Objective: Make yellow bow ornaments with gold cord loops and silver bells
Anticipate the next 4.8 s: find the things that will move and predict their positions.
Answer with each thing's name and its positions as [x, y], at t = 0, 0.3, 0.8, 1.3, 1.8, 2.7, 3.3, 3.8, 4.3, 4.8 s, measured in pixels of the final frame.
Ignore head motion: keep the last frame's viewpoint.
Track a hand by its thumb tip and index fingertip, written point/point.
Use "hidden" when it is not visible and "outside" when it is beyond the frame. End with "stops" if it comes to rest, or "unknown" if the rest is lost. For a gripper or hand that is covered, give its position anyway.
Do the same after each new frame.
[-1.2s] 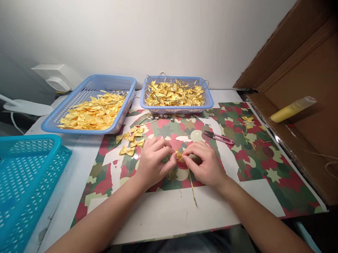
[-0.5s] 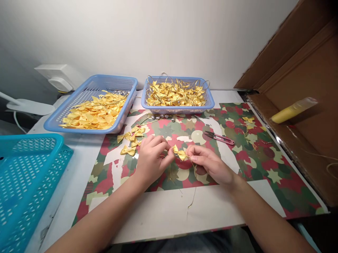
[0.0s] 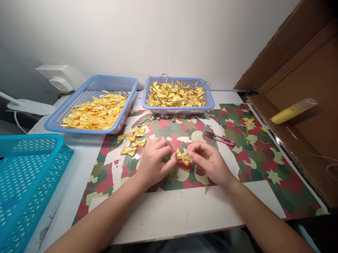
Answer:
gold cord: [203, 176] [194, 168] [189, 157] [192, 156] [200, 166] [193, 170] [199, 165] [197, 164] [186, 158] [187, 155]
left hand: [175, 151]/[173, 159] [173, 151]/[171, 159] [170, 149]/[168, 157] [171, 149]/[168, 158] [171, 149]/[168, 157] [170, 149]/[168, 157] [170, 149]/[169, 158] [173, 149]/[170, 158] [179, 155]/[179, 163] [177, 157]/[173, 164]
right hand: [189, 152]/[191, 157] [186, 152]/[189, 157] [188, 154]/[191, 151] [194, 149]/[195, 149] [191, 150]/[193, 151] [190, 158]/[190, 157] [195, 150]/[192, 149] [195, 151]/[192, 149] [186, 159]/[184, 162] [193, 154]/[189, 160]

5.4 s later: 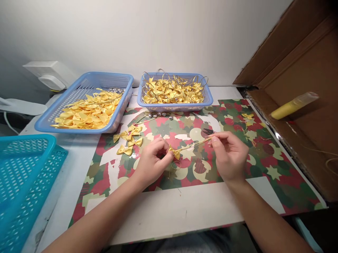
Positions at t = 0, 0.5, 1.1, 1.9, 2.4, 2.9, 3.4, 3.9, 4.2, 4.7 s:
yellow ribbon bow with silver bell: [175, 153] [175, 150] [182, 155] [154, 134] [149, 132] [159, 135] [167, 143] [177, 155] [179, 157] [179, 161]
gold cord: [194, 144] [194, 146] [185, 153] [189, 130] [198, 128] [211, 130] [206, 156] [182, 157] [185, 158] [188, 155]
left hand: [170, 150]/[167, 158] [172, 147]/[170, 155] [177, 154]/[176, 161] [150, 133]/[148, 142] [145, 132]/[143, 140] [153, 135]/[151, 144] [162, 142]/[157, 152] [176, 155]/[171, 165] [176, 155]/[170, 165] [173, 158]/[166, 164]
right hand: [214, 138]/[209, 140] [211, 134]/[207, 135] [187, 148]/[185, 150] [244, 119]/[241, 121] [272, 116]/[266, 119] [289, 118]/[284, 121] [220, 128]/[222, 120] [183, 155]/[180, 158] [186, 154]/[186, 162] [190, 150]/[191, 160]

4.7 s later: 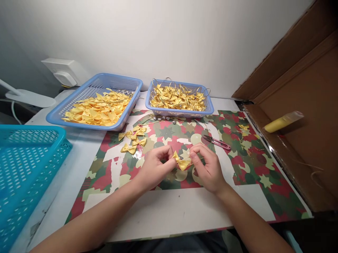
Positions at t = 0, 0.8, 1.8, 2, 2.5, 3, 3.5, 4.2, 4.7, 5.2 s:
yellow ribbon bow with silver bell: [181, 162] [138, 124] [118, 114] [121, 115] [90, 132] [106, 144] [104, 145] [120, 160] [138, 164] [138, 164]
gold cord: [190, 157] [193, 145] [186, 155] [182, 157] [169, 152] [170, 161] [171, 164] [181, 157] [185, 154] [203, 142]
left hand: [176, 159]/[169, 164] [135, 125]/[134, 132] [114, 114]/[105, 132] [118, 113]/[107, 136] [92, 134]/[77, 147] [106, 143]/[90, 153] [103, 145]/[89, 152] [118, 160]/[114, 168] [161, 171]/[159, 163] [208, 142]/[198, 145]
right hand: [192, 152]/[192, 162] [263, 151]/[261, 164] [240, 138]/[233, 145] [205, 150]/[203, 144] [196, 153]/[197, 165] [206, 159]/[215, 170] [223, 164]/[231, 176] [247, 145]/[241, 150] [237, 141]/[231, 150] [232, 136]/[226, 145]

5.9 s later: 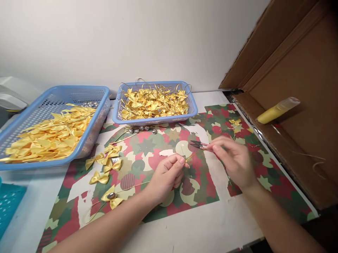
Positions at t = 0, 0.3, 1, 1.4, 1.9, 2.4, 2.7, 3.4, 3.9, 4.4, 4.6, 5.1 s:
gold cord: [186, 159] [191, 167] [191, 167] [193, 166] [192, 165] [193, 165] [194, 166] [193, 169] [194, 169] stops
left hand: [186, 157]/[185, 169] [194, 164]/[191, 176] [193, 166]/[190, 174] [196, 164]/[192, 174] [195, 164]/[190, 173] [196, 165]/[190, 171] [193, 164]/[190, 172] [193, 165]/[190, 172] [192, 166]/[186, 178] [192, 167]/[187, 178] [194, 166]/[191, 176] [195, 166]/[192, 176]
right hand: [212, 145]/[209, 152] [191, 159]/[189, 167] [194, 159]/[195, 166] [195, 162]/[195, 167] [195, 161]/[195, 167] [197, 162]/[196, 166] [198, 163]/[197, 168] [195, 163]/[196, 170] [197, 163]/[198, 169] [199, 159]/[200, 166] stops

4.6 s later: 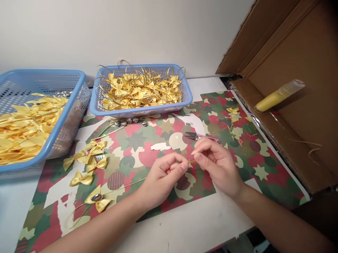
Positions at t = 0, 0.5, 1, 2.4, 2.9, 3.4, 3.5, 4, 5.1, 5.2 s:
gold cord: [190, 162] [189, 161] [186, 161] [182, 161] [188, 160] [191, 160] [191, 161] [191, 161] [186, 166] [186, 165]
left hand: [188, 161]/[185, 171] [189, 161]/[187, 171] [185, 160]/[184, 169] [182, 165]/[181, 150] [186, 160]/[185, 168] [192, 160]/[189, 166] [193, 161]/[190, 166] [195, 162]/[190, 166] [184, 157]/[180, 167] [184, 157]/[179, 168]
right hand: [195, 153]/[196, 161] [195, 153]/[196, 158] [187, 158]/[187, 160] [199, 149]/[200, 156] [195, 151]/[196, 159] [192, 152]/[195, 159] stops

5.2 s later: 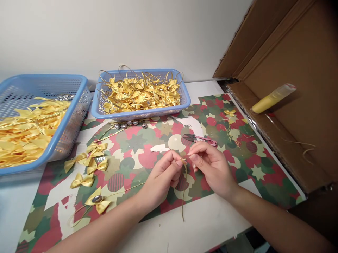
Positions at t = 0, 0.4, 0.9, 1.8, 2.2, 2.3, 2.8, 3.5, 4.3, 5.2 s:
yellow ribbon bow with silver bell: [98, 200] [98, 200] [98, 200] [98, 200] [98, 200] [98, 200] [98, 200] [98, 200] hidden [141, 185]
gold cord: [185, 166] [186, 164] [188, 165] [189, 164] [189, 164] [189, 164] [186, 160] [195, 183] hidden [234, 135]
left hand: [182, 158]/[178, 168] [184, 157]/[179, 166] [185, 159]/[181, 166] [189, 161]/[185, 167] [189, 162]/[184, 168] [188, 162]/[183, 168] [187, 159]/[180, 167] [198, 187]/[186, 187] [125, 197]/[121, 198] [143, 200]/[156, 183]
right hand: [190, 154]/[190, 159] [190, 153]/[190, 159] [190, 155]/[190, 161] [192, 159]/[190, 160] [191, 159]/[190, 161] [191, 159]/[189, 162] [207, 147]/[211, 165] [191, 178]/[184, 164] unknown

